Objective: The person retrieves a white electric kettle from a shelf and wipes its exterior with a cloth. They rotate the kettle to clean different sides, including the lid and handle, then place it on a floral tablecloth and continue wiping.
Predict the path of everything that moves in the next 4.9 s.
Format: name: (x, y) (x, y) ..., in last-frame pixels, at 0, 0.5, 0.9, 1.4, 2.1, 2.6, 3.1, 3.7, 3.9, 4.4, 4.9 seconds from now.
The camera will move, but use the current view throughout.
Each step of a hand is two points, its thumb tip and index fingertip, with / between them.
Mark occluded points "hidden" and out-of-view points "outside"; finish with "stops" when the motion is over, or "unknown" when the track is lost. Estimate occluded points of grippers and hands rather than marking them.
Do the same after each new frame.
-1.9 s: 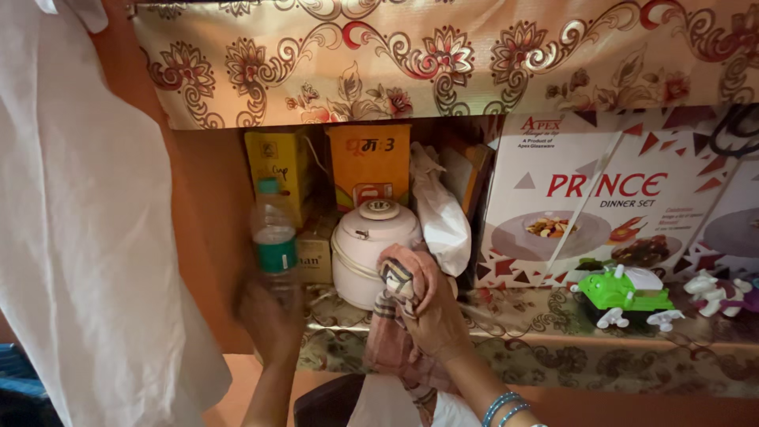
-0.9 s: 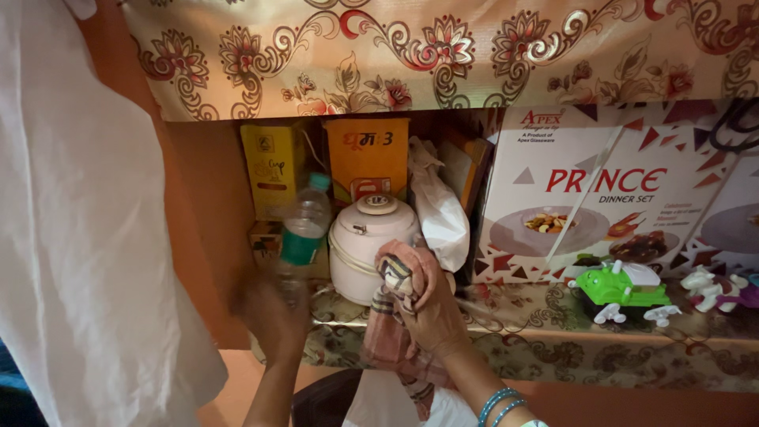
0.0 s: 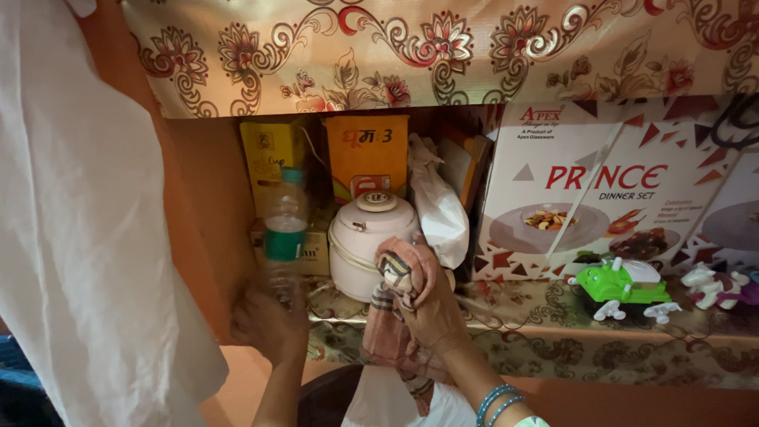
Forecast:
clear plastic bottle with green label: (285, 235) (265, 239) (283, 236) (306, 245) stops
white electric kettle with cord: (371, 244) (371, 244) (371, 244) (371, 244) (383, 250) (379, 245) (383, 240) (390, 253) (392, 251) (408, 254) (451, 305)
pink checked cloth: (397, 294) (397, 295) (398, 296) (408, 294) (407, 313) (402, 293) (411, 292) (414, 306) (415, 305) (433, 325) (479, 415)
left hand: (299, 283)/(249, 282) (306, 282)/(263, 280) (316, 282)/(268, 284) (344, 273)/(316, 255) (357, 251)/(341, 265) (353, 249)/(354, 249) (352, 253)/(361, 257) (351, 248)/(374, 246) (351, 246)/(366, 244) (356, 253)/(380, 234) (369, 286)/(405, 257)
right hand: (395, 300)/(412, 253) (396, 298)/(413, 253) (396, 300)/(412, 253) (402, 291)/(430, 246) (407, 297)/(433, 261) (390, 286)/(417, 253) (396, 293)/(423, 237) (391, 316)/(433, 245) (392, 312)/(435, 247) (410, 328)/(450, 262) (451, 396)/(568, 337)

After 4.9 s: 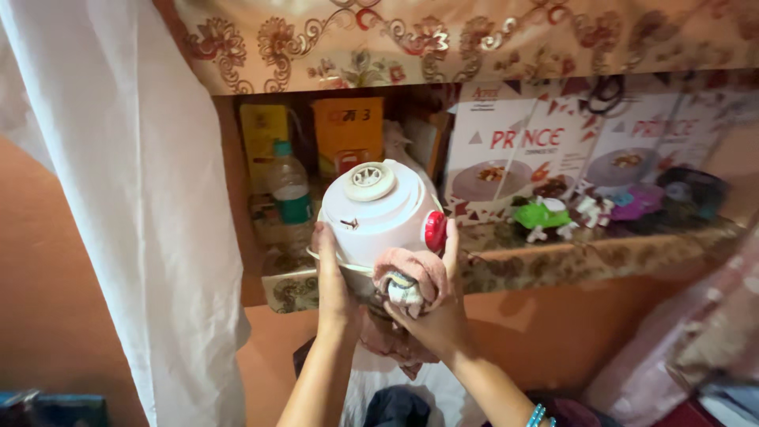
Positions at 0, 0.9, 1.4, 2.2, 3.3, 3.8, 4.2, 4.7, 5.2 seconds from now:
white electric kettle with cord: (378, 225) outside hidden hidden hidden hidden hidden hidden hidden
pink checked cloth: (406, 297) outside hidden hidden hidden hidden hidden hidden hidden
left hand: (318, 227)/(341, 210) (558, 405)/(589, 351) outside unknown
right hand: (388, 297)/(449, 228) outside unknown

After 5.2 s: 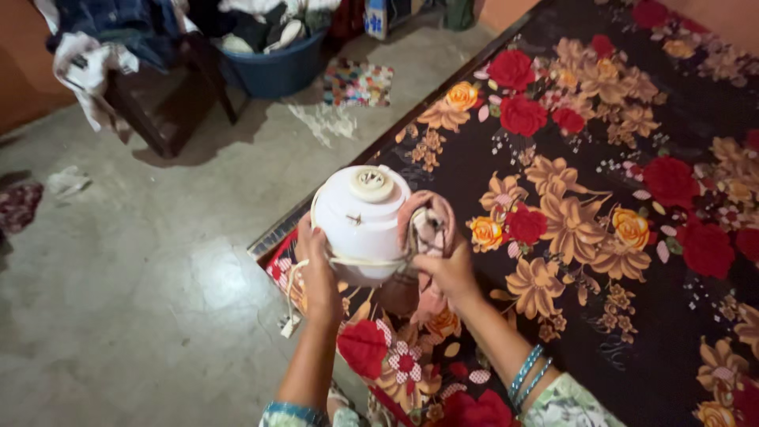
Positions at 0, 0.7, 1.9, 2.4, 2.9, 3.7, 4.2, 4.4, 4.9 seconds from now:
white electric kettle with cord: (363, 223) (369, 249) (373, 262) (373, 258) stops
pink checked cloth: (425, 243) (412, 273) (426, 229) (402, 247) (394, 242) (415, 263) (387, 248) (396, 255) (392, 249)
left hand: (319, 233)/(320, 210) (333, 261)/(336, 240) (404, 292)/(402, 317) (388, 284)/(353, 232) (389, 268)/(367, 231) (387, 271)/(369, 233) stops
right hand: (415, 259)/(425, 219) (417, 282)/(426, 251) (420, 198)/(442, 174) (403, 250)/(402, 237) (400, 247)/(388, 235) (424, 274)/(416, 271) (390, 266)/(376, 257) (400, 277)/(386, 270) (399, 272)/(383, 260)

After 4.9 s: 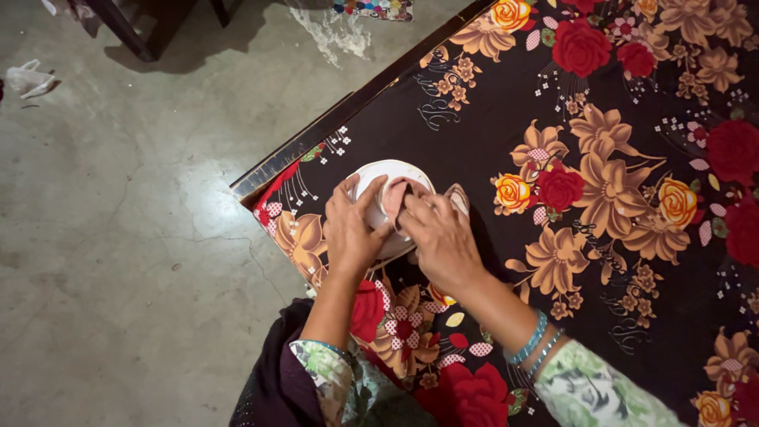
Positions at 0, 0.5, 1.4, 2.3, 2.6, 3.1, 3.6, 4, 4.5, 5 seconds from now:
white electric kettle with cord: (388, 209) (389, 209) (392, 208) (392, 208) (391, 206) (386, 211) (387, 210) (386, 212) (396, 224) (386, 233)
pink checked cloth: (409, 204) (414, 192) (431, 231) (435, 232) (439, 230) (430, 194) (420, 204) (428, 204) (431, 201) (432, 213)
left hand: (394, 224)/(382, 177) (404, 223)/(382, 178) (388, 220)/(369, 176) (340, 195)/(351, 179) (333, 193)/(331, 178) (370, 210)/(346, 181) (362, 199)/(363, 173) (412, 173)/(400, 161) (376, 210)/(372, 188) (368, 209)/(363, 199)
right hand: (416, 232)/(398, 216) (428, 197)/(413, 180) (412, 257)/(402, 250) (367, 240)/(362, 227) (344, 195)/(346, 194) (344, 186)/(346, 173) (402, 174)/(405, 162) (427, 182)/(430, 176) (418, 188)/(417, 184) (383, 189)/(378, 178)

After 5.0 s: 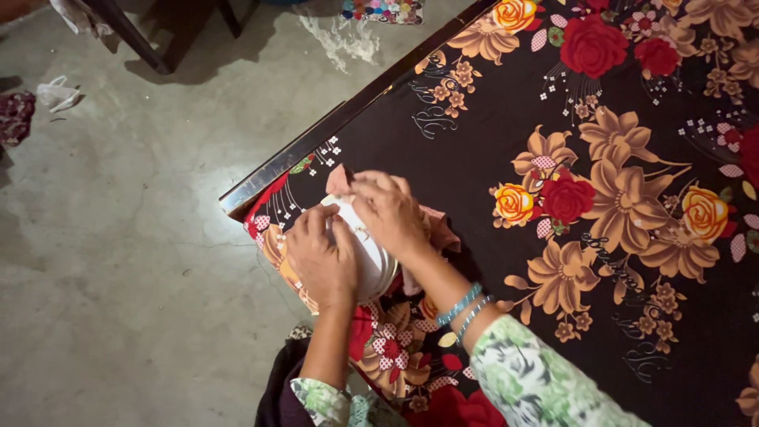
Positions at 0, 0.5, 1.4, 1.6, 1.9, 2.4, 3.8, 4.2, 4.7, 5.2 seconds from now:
white electric kettle with cord: (353, 247) (364, 234) (371, 225) (371, 225) (371, 225) (371, 221) (378, 242) (388, 257) stops
pink checked cloth: (409, 225) (435, 247) (449, 236) (444, 235) (427, 215) (418, 230) (421, 224) (410, 218) (416, 221) (434, 238)
left hand: (337, 221)/(333, 211) (348, 201)/(344, 195) (389, 275)/(371, 283) (401, 240)/(400, 245) (309, 210)/(298, 209) (321, 235)/(300, 230) (343, 216)/(345, 206) (371, 239)/(350, 215) (378, 254)/(343, 219) (380, 252)/(341, 217)
right hand: (357, 200)/(353, 188) (452, 200)/(443, 202) (476, 197)/(463, 191) (471, 194)/(456, 188) (440, 168)/(439, 165) (409, 181)/(406, 186) (410, 198)/(403, 203) (370, 222)/(373, 215) (391, 221)/(392, 214) (415, 210)/(410, 202)

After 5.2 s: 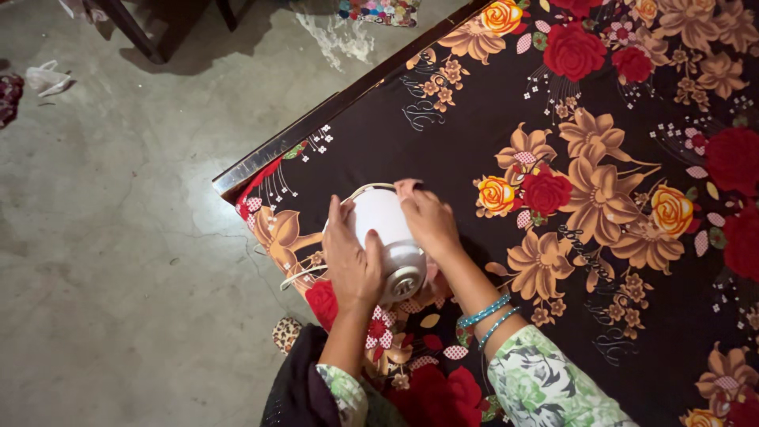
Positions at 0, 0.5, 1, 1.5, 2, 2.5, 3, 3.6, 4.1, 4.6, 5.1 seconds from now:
white electric kettle with cord: (382, 241) (380, 241) (388, 236) (398, 235) (399, 231) (398, 233) (392, 231) (383, 224) (381, 222) (374, 213) (370, 209)
pink checked cloth: (423, 225) (395, 216) (426, 216) (414, 241) (409, 234) (397, 247) (400, 259) (373, 261) (373, 259) (375, 254) (385, 269)
left hand: (369, 234)/(331, 198) (343, 201)/(342, 183) (349, 191)/(350, 179) (368, 207)/(358, 182) (373, 205)/(369, 204) (382, 199)/(368, 196) (383, 199)/(376, 178) (335, 210)/(333, 201) (333, 217)/(331, 209) (324, 203)/(328, 181) (355, 253)/(371, 243)
right hand: (405, 196)/(401, 190) (359, 200)/(365, 183) (361, 233)/(362, 198) (375, 229)/(370, 192) (440, 210)/(457, 194) (400, 217)/(395, 199) (386, 181)/(398, 165) (369, 202)/(365, 185) (375, 185)/(374, 178) (392, 189)/(405, 175) (392, 222)/(422, 206)

